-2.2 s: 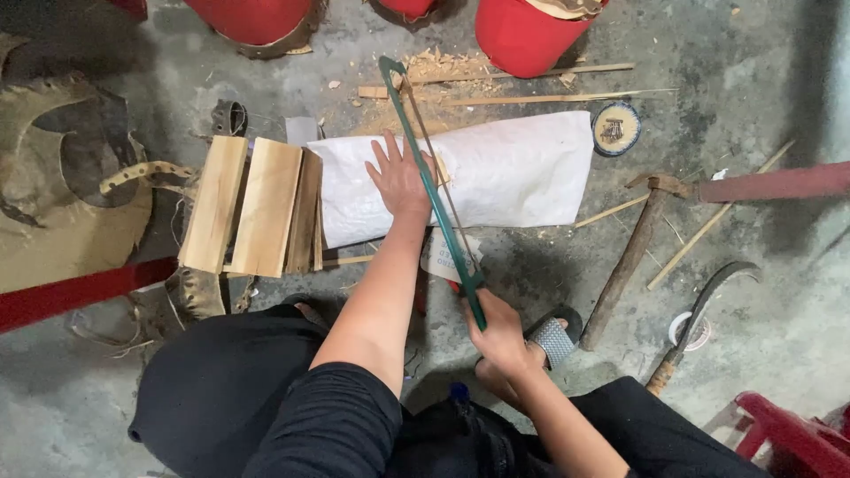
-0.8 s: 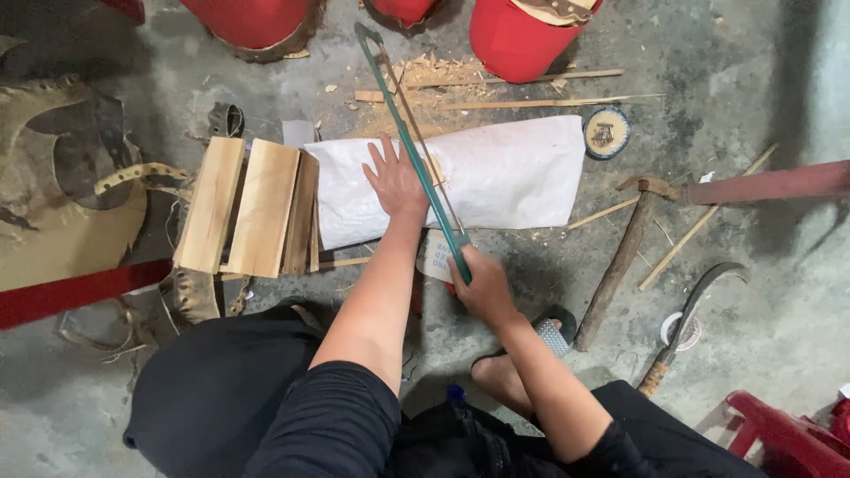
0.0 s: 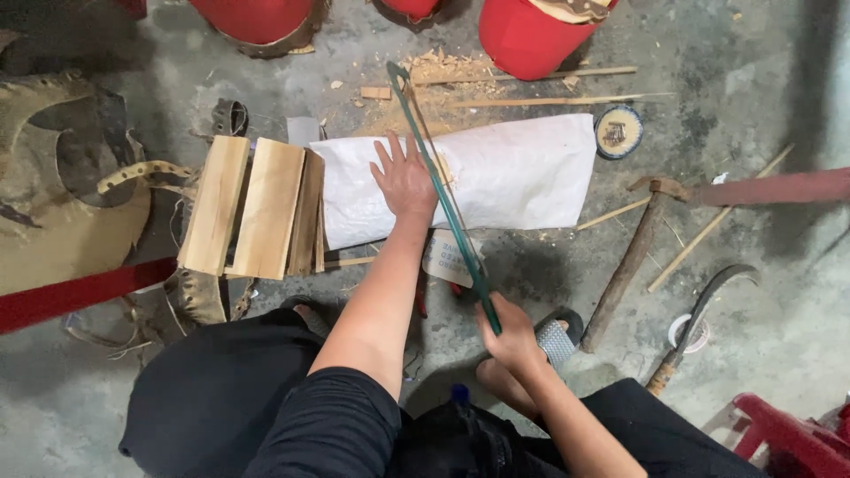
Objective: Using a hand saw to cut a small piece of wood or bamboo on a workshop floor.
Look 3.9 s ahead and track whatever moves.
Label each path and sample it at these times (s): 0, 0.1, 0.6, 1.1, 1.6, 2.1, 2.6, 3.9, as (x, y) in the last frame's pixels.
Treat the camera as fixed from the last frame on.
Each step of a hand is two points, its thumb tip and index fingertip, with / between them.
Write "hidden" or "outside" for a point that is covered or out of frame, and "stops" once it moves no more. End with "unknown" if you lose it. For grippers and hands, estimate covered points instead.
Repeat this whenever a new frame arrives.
green hacksaw: (442, 197) (431, 171) (438, 184) (445, 193) (435, 182) (427, 182) (440, 203) (409, 142)
right hand: (477, 308)/(481, 318) (466, 279)/(470, 292) (476, 292)/(474, 301) (480, 301)/(480, 312) (469, 287)/(471, 289) (455, 295)/(457, 303) (474, 314)/(479, 321) (446, 249)/(455, 253)

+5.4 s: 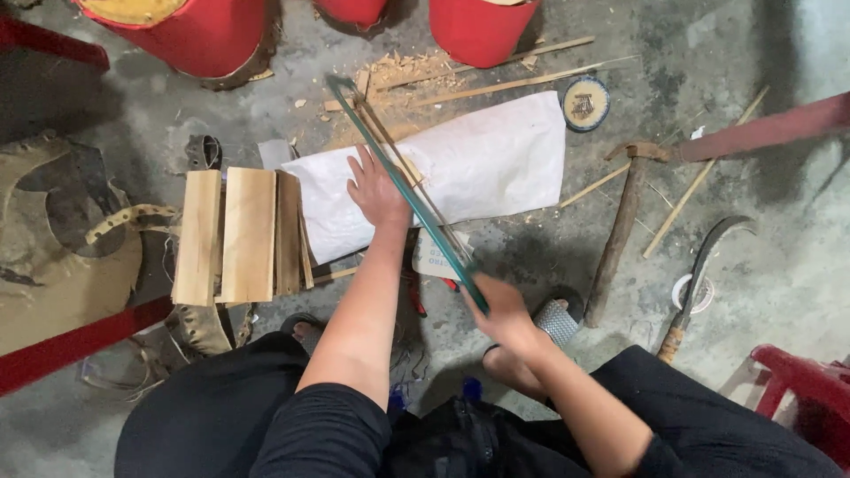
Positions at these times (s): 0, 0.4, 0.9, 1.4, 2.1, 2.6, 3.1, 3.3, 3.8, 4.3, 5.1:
green hacksaw: (406, 193) (411, 196) (406, 187) (405, 183) (405, 194) (413, 211) (412, 210) (379, 158) (399, 197) (404, 197) (409, 209)
left hand: (390, 171)/(372, 146) (387, 166)/(372, 145) (387, 165)/(372, 145) (390, 164)/(373, 143) (375, 167)/(357, 151) (377, 167)/(356, 150) (378, 167)/(357, 149) (376, 166)/(358, 148) (375, 166)/(355, 148) (383, 175)/(367, 156) (379, 174)/(368, 156)
right hand: (461, 292)/(469, 299) (465, 295)/(472, 311) (458, 284)/(464, 295) (458, 284)/(466, 288) (457, 293)/(462, 304) (461, 316)/(468, 323) (461, 313)/(469, 325) (427, 260)/(438, 275) (452, 304)/(459, 314) (457, 298)/(462, 305) (466, 314)/(472, 315)

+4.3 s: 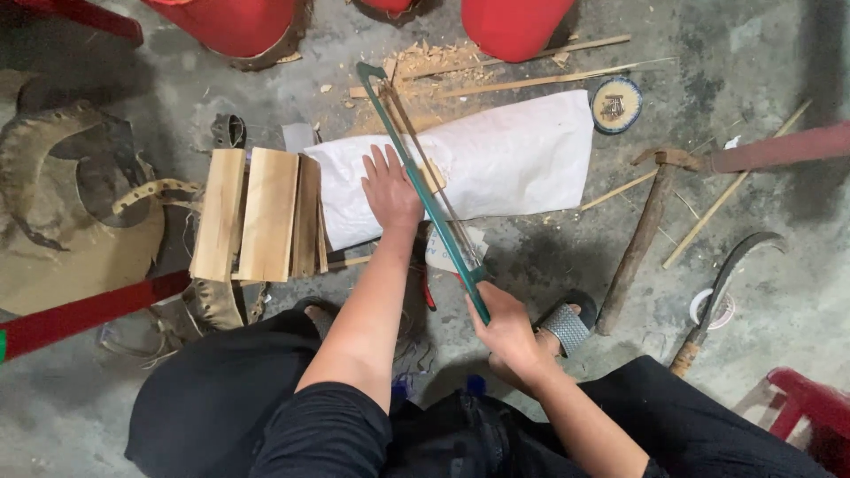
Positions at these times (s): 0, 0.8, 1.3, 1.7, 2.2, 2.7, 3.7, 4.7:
green hacksaw: (422, 191) (426, 204) (432, 209) (425, 195) (417, 181) (404, 163) (390, 144) (402, 162)
right hand: (468, 296)/(473, 303) (476, 313)/(481, 314) (480, 318)/(488, 318) (471, 305)/(477, 308) (461, 287)/(471, 297) (454, 272)/(464, 272) (443, 249)/(454, 251) (459, 270)/(468, 267)

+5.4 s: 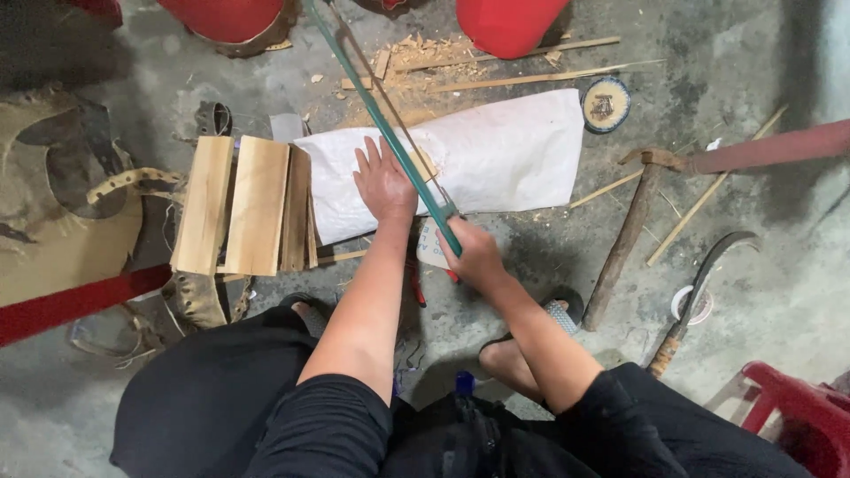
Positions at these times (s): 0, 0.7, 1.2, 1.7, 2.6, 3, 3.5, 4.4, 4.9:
green hacksaw: (382, 126) (413, 174) (399, 148) (391, 137) (404, 173) (420, 157) (395, 123) (427, 198) (424, 191)
right hand: (437, 236)/(445, 233) (468, 282)/(473, 287) (447, 260)/(458, 257) (445, 247)/(457, 252) (467, 283)/(472, 280) (460, 265)/(465, 276) (428, 237)/(438, 240) (464, 307)/(476, 314) (468, 305)/(477, 315)

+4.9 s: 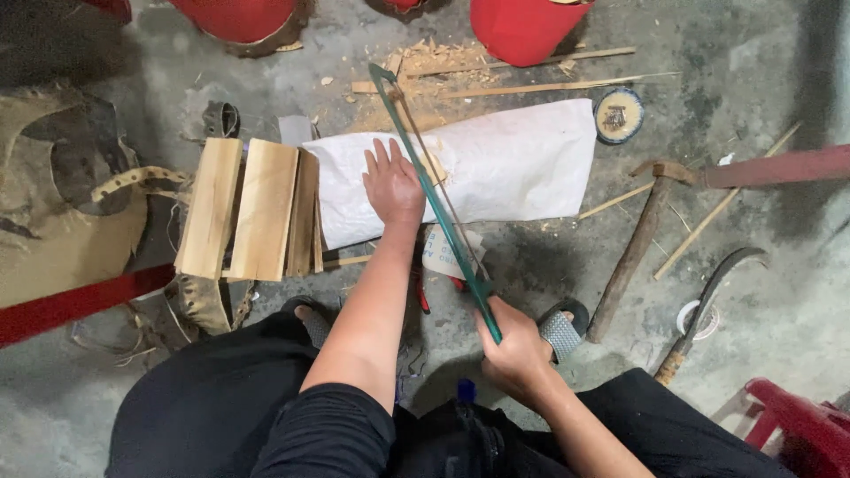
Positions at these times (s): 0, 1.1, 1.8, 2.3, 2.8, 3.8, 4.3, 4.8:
green hacksaw: (434, 200) (438, 204) (434, 205) (427, 189) (409, 169) (395, 139) (418, 190) (456, 191)
left hand: (401, 158)/(393, 141) (404, 164)/(394, 145) (408, 167)/(400, 147) (407, 168)/(399, 147) (408, 169)/(400, 148) (406, 164)/(398, 143) (404, 160)/(393, 140) (402, 169)/(400, 161)
right hand: (477, 317)/(485, 327) (474, 316)/(484, 331) (474, 323)/(483, 324) (461, 298)/(466, 310) (449, 286)/(455, 277) (435, 240)/(448, 250) (468, 298)/(472, 298) (494, 300)/(491, 312)

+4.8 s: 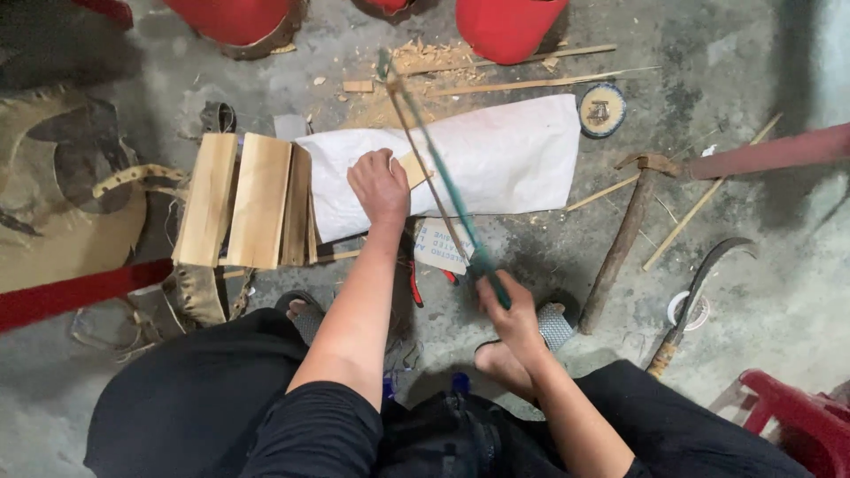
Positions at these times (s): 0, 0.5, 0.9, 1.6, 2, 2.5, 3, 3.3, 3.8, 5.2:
green hacksaw: (442, 178) (415, 187) (419, 193) (390, 138) (390, 133) (403, 184) (421, 191) stops
left hand: (392, 161)/(390, 153) (382, 149)/(372, 130) (386, 151)/(374, 132) (385, 147)/(379, 130) (385, 151)/(379, 132) (387, 147)/(378, 136) (391, 159)/(382, 138) (390, 151)/(381, 133) (387, 145)/(379, 130) (391, 162)/(383, 142)
right hand: (480, 282)/(478, 296) (460, 294)/(466, 298) (461, 303)/(469, 309) (435, 254)/(446, 249) (428, 243)/(440, 251) (452, 291)/(457, 297) (453, 303)/(463, 311) (454, 297)/(466, 305) (459, 294)/(465, 303) (453, 301)/(465, 308)

